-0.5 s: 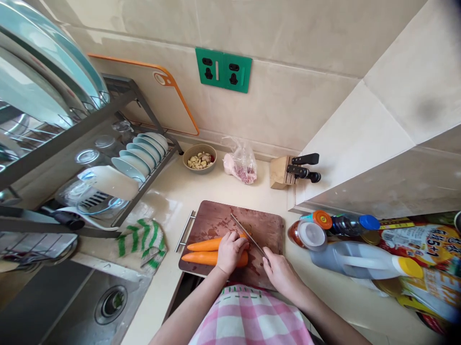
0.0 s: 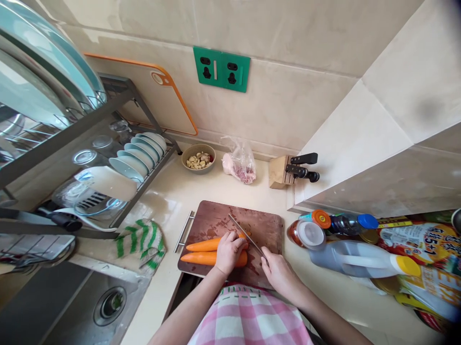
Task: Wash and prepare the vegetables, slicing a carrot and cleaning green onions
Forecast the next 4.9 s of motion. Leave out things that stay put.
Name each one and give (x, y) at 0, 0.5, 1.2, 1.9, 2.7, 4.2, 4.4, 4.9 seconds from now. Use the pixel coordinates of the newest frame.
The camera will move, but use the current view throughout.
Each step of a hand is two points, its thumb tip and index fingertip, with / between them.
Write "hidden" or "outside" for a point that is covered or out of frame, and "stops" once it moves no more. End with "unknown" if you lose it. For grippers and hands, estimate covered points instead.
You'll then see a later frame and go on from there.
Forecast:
right hand: (263, 256)/(259, 257) (261, 255)/(258, 257) (259, 255)/(255, 255) (257, 252)/(255, 254) (259, 256)/(257, 259) (256, 249)/(254, 251) (261, 248)/(258, 250) (263, 253)/(261, 255)

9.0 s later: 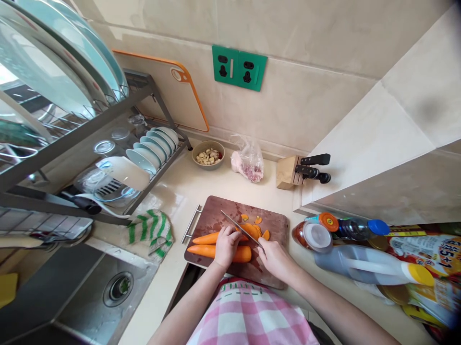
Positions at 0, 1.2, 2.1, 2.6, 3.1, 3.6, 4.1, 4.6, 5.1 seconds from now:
kitchen knife: (242, 230) (237, 226) (248, 225) (251, 229) (246, 224) (243, 220) (249, 219) (241, 221) (244, 224)
peeled carrot: (215, 238) (214, 239) (222, 232) stops
right hand: (259, 247)/(257, 250) (252, 244)/(251, 246) (260, 241)/(259, 244) (266, 247)/(264, 251) (258, 240)/(257, 242) (256, 240)/(255, 243) (259, 236)/(258, 239) (254, 238)/(254, 240) (257, 242)/(256, 245)

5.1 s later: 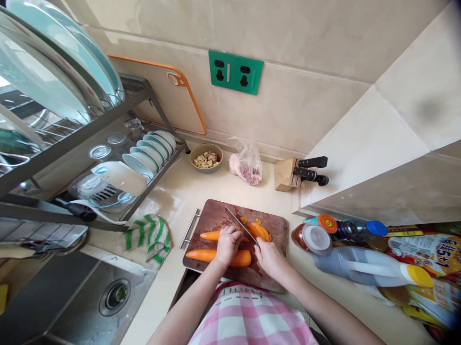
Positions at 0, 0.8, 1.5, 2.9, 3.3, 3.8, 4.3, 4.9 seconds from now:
peeled carrot: (219, 235) (218, 235) (217, 235) (216, 235) (217, 236) (230, 232) stops
left hand: (244, 235)/(244, 237) (242, 235)/(244, 237) (241, 235)/(242, 238) (239, 235)/(241, 238) (234, 238)/(238, 233) (245, 235)/(246, 235) stops
right hand: (256, 245)/(255, 248) (251, 241)/(250, 243) (251, 241)/(249, 244) (255, 246)/(254, 249) (250, 239)/(248, 241) (263, 246)/(262, 250) stops

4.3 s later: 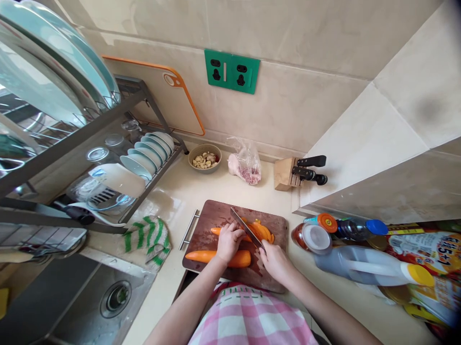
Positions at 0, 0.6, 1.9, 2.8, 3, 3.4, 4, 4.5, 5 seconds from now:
kitchen knife: (248, 229) (247, 230) (239, 224) (242, 226) (238, 224) (241, 229) (237, 226) (238, 229) (236, 225)
left hand: (245, 234)/(246, 236) (245, 234)/(245, 236) (242, 235)/(242, 236) (240, 234)/(241, 237) (240, 234)/(241, 237) (239, 233)/(240, 236) (237, 234)/(239, 236) stops
right hand: (261, 247)/(260, 251) (260, 246)/(259, 251) (254, 242)/(253, 245) (257, 245)/(256, 248) (252, 243)/(251, 245) (256, 246)/(254, 249) (252, 244)/(251, 247) (253, 245)/(253, 249) (251, 243)/(250, 246)

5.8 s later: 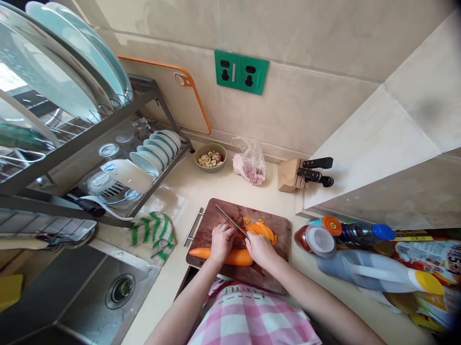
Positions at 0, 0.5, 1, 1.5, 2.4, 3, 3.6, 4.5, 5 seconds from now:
kitchen knife: (233, 222) (233, 223) (235, 226) (234, 226) (230, 220) (229, 222) (229, 224) (224, 226) (222, 225)
left hand: (236, 233)/(238, 234) (236, 233)/(237, 235) (233, 232)/(236, 234) (233, 232)/(236, 234) (230, 232)/(233, 234) (229, 232)/(232, 234) (227, 232)/(230, 235) (224, 232)/(228, 232) (223, 233)/(226, 233)
right hand: (249, 240)/(248, 242) (249, 240)/(249, 243) (250, 242)/(250, 245) (249, 241)/(249, 245) (245, 237)/(244, 240) (245, 239)/(245, 241) (245, 240)/(244, 242) (241, 241)/(241, 243) (239, 239)/(239, 239)

